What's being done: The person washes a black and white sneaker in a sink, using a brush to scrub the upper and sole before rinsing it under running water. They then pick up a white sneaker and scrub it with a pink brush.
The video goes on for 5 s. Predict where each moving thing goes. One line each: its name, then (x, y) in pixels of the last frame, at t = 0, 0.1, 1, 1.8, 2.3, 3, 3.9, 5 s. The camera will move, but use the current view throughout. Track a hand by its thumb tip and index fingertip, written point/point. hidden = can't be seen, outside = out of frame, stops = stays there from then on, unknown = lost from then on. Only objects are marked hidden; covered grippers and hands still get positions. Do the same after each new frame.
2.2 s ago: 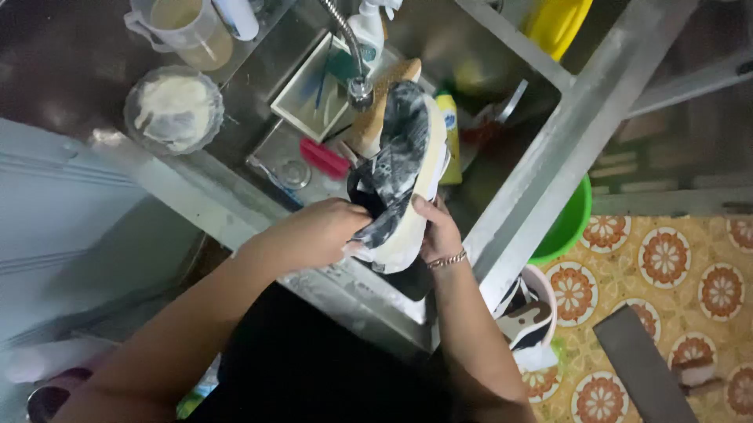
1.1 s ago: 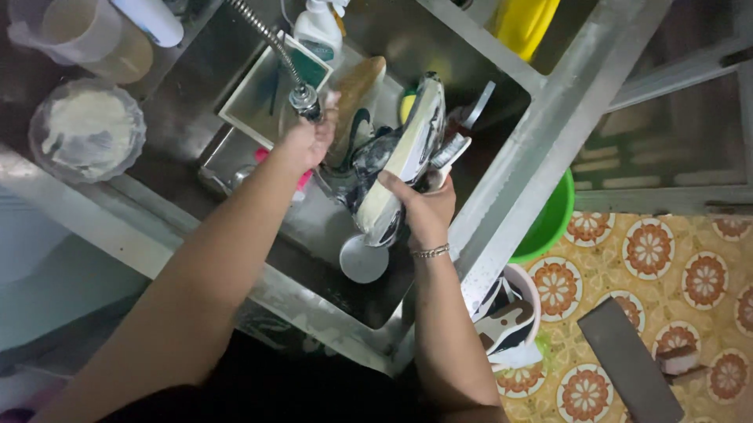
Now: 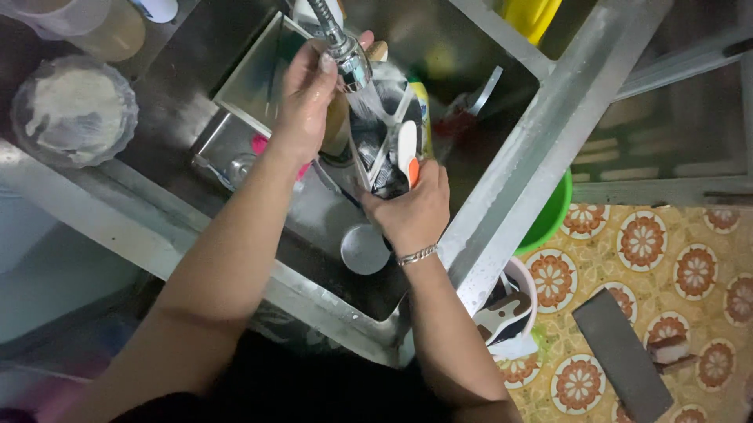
black sneaker with cream and white sole: (382, 135) (381, 131) (382, 95) (394, 112) (372, 134) (347, 197) (378, 178) (411, 142)
white and orange scrub brush: (408, 154) (404, 155) (416, 119) (460, 102) (430, 121) (405, 179) hidden hidden
chrome flexible faucet sprayer: (351, 63) (349, 55) (333, 52) (339, 65) (337, 68) (344, 68) (352, 72) (324, 86)
left hand: (332, 60)/(344, 49) (335, 55)/(347, 43) (323, 72)/(334, 53) (331, 74)/(339, 62) (324, 66)/(328, 55) (325, 61)/(327, 47) (331, 81)/(332, 52) (246, 11)/(230, 9)
right hand: (361, 188)/(413, 171) (361, 192)/(411, 172) (358, 151)/(410, 139) (411, 108)/(423, 103) (391, 135)/(393, 132) (376, 210)/(372, 192) (412, 201)/(390, 190) (449, 182)/(422, 161)

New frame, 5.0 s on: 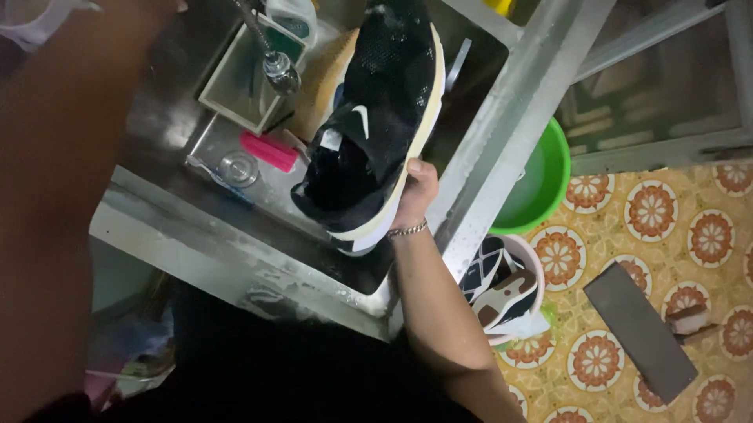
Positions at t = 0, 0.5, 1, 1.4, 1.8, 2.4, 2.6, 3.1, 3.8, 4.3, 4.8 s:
black sneaker with cream and white sole: (374, 123) (356, 144) (330, 168) (265, 197) (268, 172) (196, 155) (224, 149) (239, 147) (314, 138) (313, 133) (362, 146)
white and orange scrub brush: hidden hidden hidden (376, 182) (379, 171) (313, 186) hidden hidden hidden hidden hidden
black long-handled brush: hidden hidden hidden (359, 126) (359, 126) (359, 126) (371, 123) (359, 127) (348, 234) (404, 258) (360, 249)
left hand: outside (269, 168)/(287, 169) (279, 224)/(313, 211) (248, 235)/(286, 220) (245, 217)/(273, 201) (168, 187)/(209, 161) (198, 193)/(236, 167) (190, 168)/(241, 153) (261, 129)/(306, 117) (260, 133)/(312, 122) (312, 140)/(363, 142)
right hand: (415, 162)/(387, 142) (402, 173)/(371, 161) (376, 210)/(343, 187) (356, 187)/(360, 178) (360, 175)/(364, 175) (317, 180)/(334, 177) (366, 163)/(374, 152) (375, 164)/(386, 166) (374, 225)/(378, 224) (433, 297)/(433, 260) (363, 229)/(367, 213)

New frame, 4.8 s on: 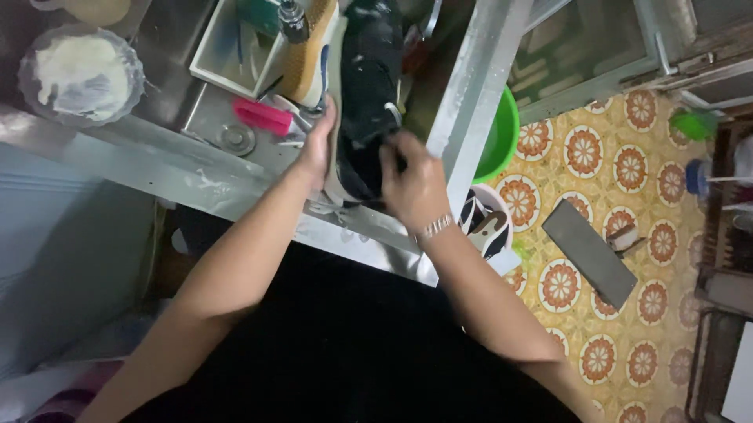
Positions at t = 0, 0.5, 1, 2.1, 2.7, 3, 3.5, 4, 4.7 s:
black sneaker with cream and white sole: (365, 100) (361, 102) (378, 109) (388, 105) (383, 112) (387, 119) (387, 122) (372, 117) (385, 118)
black long-handled brush: (394, 155) (403, 180) (420, 160) (414, 121) (417, 118) (422, 129) (412, 141) (414, 143) (421, 146)
left hand: (323, 95)/(363, 99) (328, 86)/(369, 89) (338, 92)/(370, 94) (355, 93)/(393, 98) (365, 98)/(392, 104) (367, 101)/(393, 108) (359, 96)/(386, 103) (338, 93)/(361, 88) (346, 101)/(370, 96)
right hand: (387, 152)/(388, 138) (403, 183)/(402, 173) (421, 166)/(421, 160) (414, 123)/(415, 118) (407, 142)/(404, 134) (409, 149)/(408, 137) (412, 146)/(411, 141) (417, 164)/(416, 147) (416, 172)/(411, 165)

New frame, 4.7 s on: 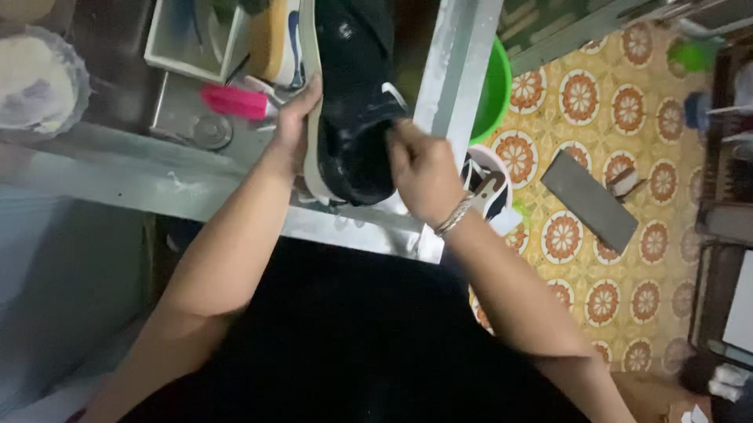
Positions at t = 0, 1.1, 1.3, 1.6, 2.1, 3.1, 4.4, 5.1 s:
black sneaker with cream and white sole: (353, 94) (332, 97) (337, 101) (335, 108) (345, 107) (279, 89) (328, 104) (349, 116)
black long-handled brush: (388, 123) (360, 151) (380, 114) (371, 151) (377, 195) (339, 174) (375, 160) (368, 206)
left hand: (307, 80)/(333, 72) (305, 85)/(312, 75) (305, 80)/(313, 73) (307, 92)/(313, 69) (325, 111)/(326, 71) (199, 57)/(251, 33) (290, 85)/(316, 74) (324, 109)/(330, 98)
right hand: (389, 150)/(384, 144) (381, 194)/(366, 157) (395, 160)/(381, 121) (395, 185)/(379, 162) (391, 207)/(372, 189) (363, 174)/(366, 174) (389, 181)/(384, 164) (391, 228)/(385, 222)

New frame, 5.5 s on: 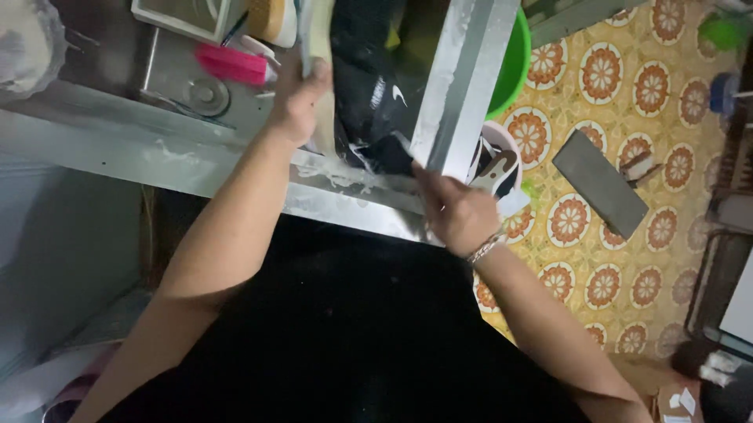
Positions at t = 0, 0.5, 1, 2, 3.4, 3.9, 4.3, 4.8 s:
black sneaker with cream and white sole: (359, 82) (352, 76) (374, 86) (413, 89) (411, 108) (414, 103) (409, 106) (415, 101)
black long-handled brush: (400, 160) (380, 152) (388, 166) (420, 154) (445, 145) (413, 167) (444, 154) (413, 161)
left hand: (318, 62)/(322, 57) (316, 58)/(321, 35) (345, 57)/(351, 52) (401, 47)/(408, 57) (405, 68)/(409, 80) (405, 69)/(410, 73) (402, 66)/(409, 77) (404, 96)/(403, 83)
right hand: (419, 189)/(408, 169) (398, 194)/(393, 185) (408, 185)/(403, 169) (451, 176)/(443, 156) (469, 171)/(453, 151) (464, 186)/(443, 159) (484, 173)/(466, 153) (456, 181)/(443, 162)

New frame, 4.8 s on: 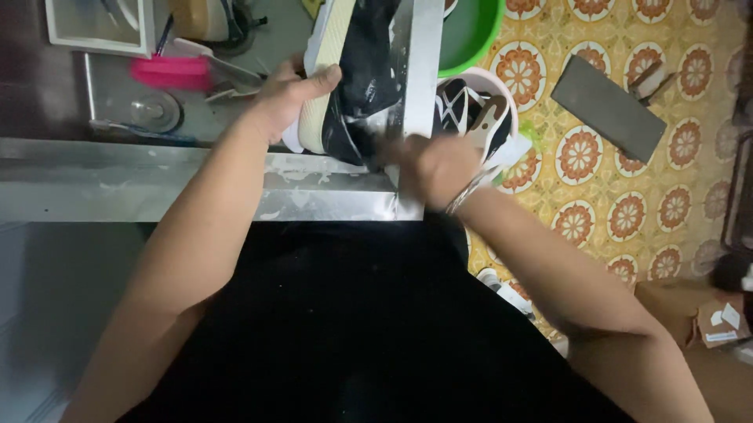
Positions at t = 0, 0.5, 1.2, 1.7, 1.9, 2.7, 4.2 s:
black sneaker with cream and white sole: (353, 76) (348, 82) (342, 83) (334, 87) (345, 91) (348, 88) (351, 92)
black long-handled brush: (367, 141) (400, 90) (375, 131) (351, 150) (369, 164) (370, 163) (358, 172)
left hand: (334, 75)/(338, 59) (320, 70)/(329, 65) (313, 75)/(322, 62) (311, 73)/(318, 62) (318, 78)/(317, 60) (330, 81)/(328, 62) (331, 91)/(319, 45)
right hand: (418, 151)/(399, 134) (417, 129)/(406, 112) (406, 149)/(396, 131) (378, 168)/(380, 182) (392, 188)/(386, 176) (388, 188)/(386, 178) (383, 196)/(376, 189)

